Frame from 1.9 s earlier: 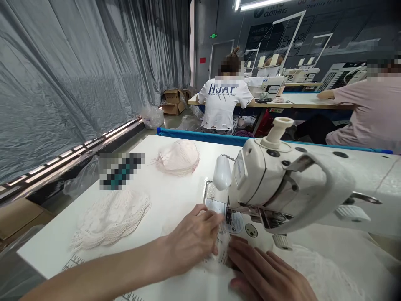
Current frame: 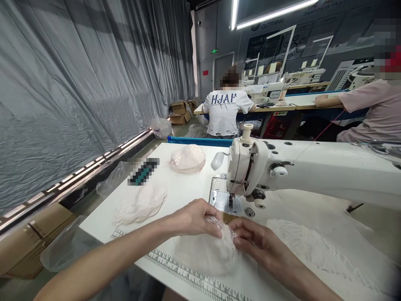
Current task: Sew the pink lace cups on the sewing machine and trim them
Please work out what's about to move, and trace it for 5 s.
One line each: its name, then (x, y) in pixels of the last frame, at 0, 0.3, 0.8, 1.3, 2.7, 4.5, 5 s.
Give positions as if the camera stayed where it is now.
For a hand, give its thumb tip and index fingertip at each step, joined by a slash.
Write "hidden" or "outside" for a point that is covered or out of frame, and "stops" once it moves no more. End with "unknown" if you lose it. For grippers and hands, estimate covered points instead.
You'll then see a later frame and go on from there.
pale pink lace cup with mesh lining: (210, 248) (209, 247) (211, 268) outside outside (220, 219) (221, 208)
left hand: (229, 238)/(225, 232) (232, 234)/(226, 233) (220, 243)/(212, 245) outside outside unknown
right hand: (231, 235)/(229, 236) (234, 231)/(227, 228) (225, 276)/(225, 298) outside outside (244, 232)/(230, 222) unknown

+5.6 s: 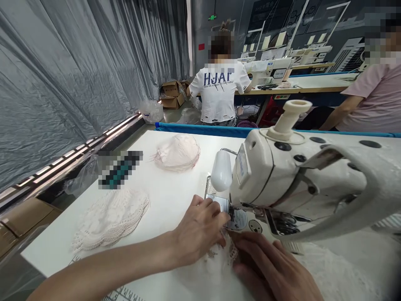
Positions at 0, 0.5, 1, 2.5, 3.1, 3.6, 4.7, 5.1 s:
pale pink lace cup with mesh lining: (214, 261) (213, 262) (212, 264) (211, 262) (210, 251) (217, 229) (209, 202) (209, 202)
left hand: (227, 235)/(225, 222) (227, 237)/(225, 227) (226, 239)/(220, 233) (222, 229)/(223, 232) (219, 219)/(226, 217) unknown
right hand: (241, 262)/(234, 243) (241, 255)/(233, 239) (240, 255)/(235, 258) (241, 260)/(229, 247) (242, 268)/(229, 246) (239, 275)/(233, 238) (239, 275)/(230, 239) (240, 275)/(232, 242)

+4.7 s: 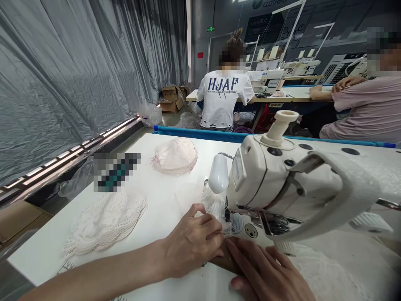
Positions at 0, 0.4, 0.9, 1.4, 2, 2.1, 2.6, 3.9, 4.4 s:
pale pink lace cup with mesh lining: (206, 205) (206, 206) (206, 203) (205, 198) (220, 235) (221, 234) (218, 233) (211, 213) (209, 209)
left hand: (226, 246)/(221, 239) (225, 248)/(216, 245) (227, 249)/(216, 245) (226, 237)/(219, 226) (240, 278)/(231, 237) (241, 275)/(232, 235) (235, 268)/(227, 246) (240, 268)/(234, 239) (239, 258)/(231, 237)

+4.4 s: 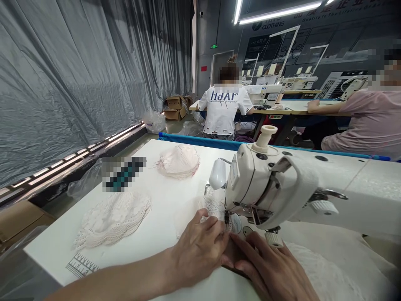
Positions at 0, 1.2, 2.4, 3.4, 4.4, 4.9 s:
pale pink lace cup with mesh lining: (209, 211) (224, 268) (216, 259) (221, 223) (220, 225) (219, 226)
left hand: (236, 255)/(229, 236) outside (211, 216)/(215, 224) (223, 240)/(226, 241) (219, 236)/(222, 244) (220, 238)/(222, 250)
right hand: (239, 257)/(231, 233) (240, 261)/(231, 249) (235, 275)/(228, 252) (243, 249)/(234, 246) (243, 257)/(231, 258) (243, 260)/(230, 260)

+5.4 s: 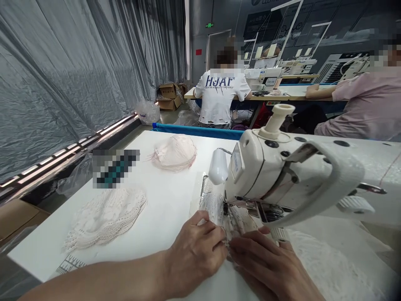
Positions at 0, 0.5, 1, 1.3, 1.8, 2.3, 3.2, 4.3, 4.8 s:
pale pink lace cup with mesh lining: (219, 217) (219, 211) (216, 200) (219, 205) (219, 206) (218, 206) (194, 277) hidden hidden
left hand: (220, 240)/(218, 252) (225, 241)/(225, 242) (226, 230)/(227, 219) (225, 230)/(229, 232) (225, 231)/(226, 236) (221, 230)/(218, 231) outside/(191, 273) unknown
right hand: (242, 258)/(230, 256) (237, 259)/(231, 241) (238, 243)/(232, 218) (253, 243)/(248, 237) (242, 252)/(236, 228) (244, 250)/(238, 229) outside/(205, 276) unknown

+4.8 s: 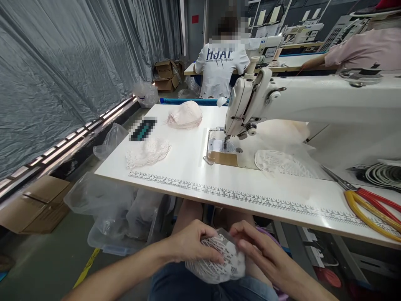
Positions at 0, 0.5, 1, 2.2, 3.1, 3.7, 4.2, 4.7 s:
pale pink lace cup with mesh lining: (218, 259) (215, 249) (209, 246) (214, 224) (207, 157) (210, 153) (202, 154) (202, 148)
left hand: (229, 266)/(223, 258) (218, 253)/(219, 251) (210, 239)/(209, 239) (212, 208)/(210, 213) (219, 146)/(216, 146) (219, 131)/(220, 137) (225, 152)/(226, 152) (222, 150)/(225, 151)
right hand: (237, 239)/(234, 243) (227, 263)/(223, 242) (219, 255)/(223, 256) (226, 209)/(230, 219) (242, 153)/(231, 152) unknown

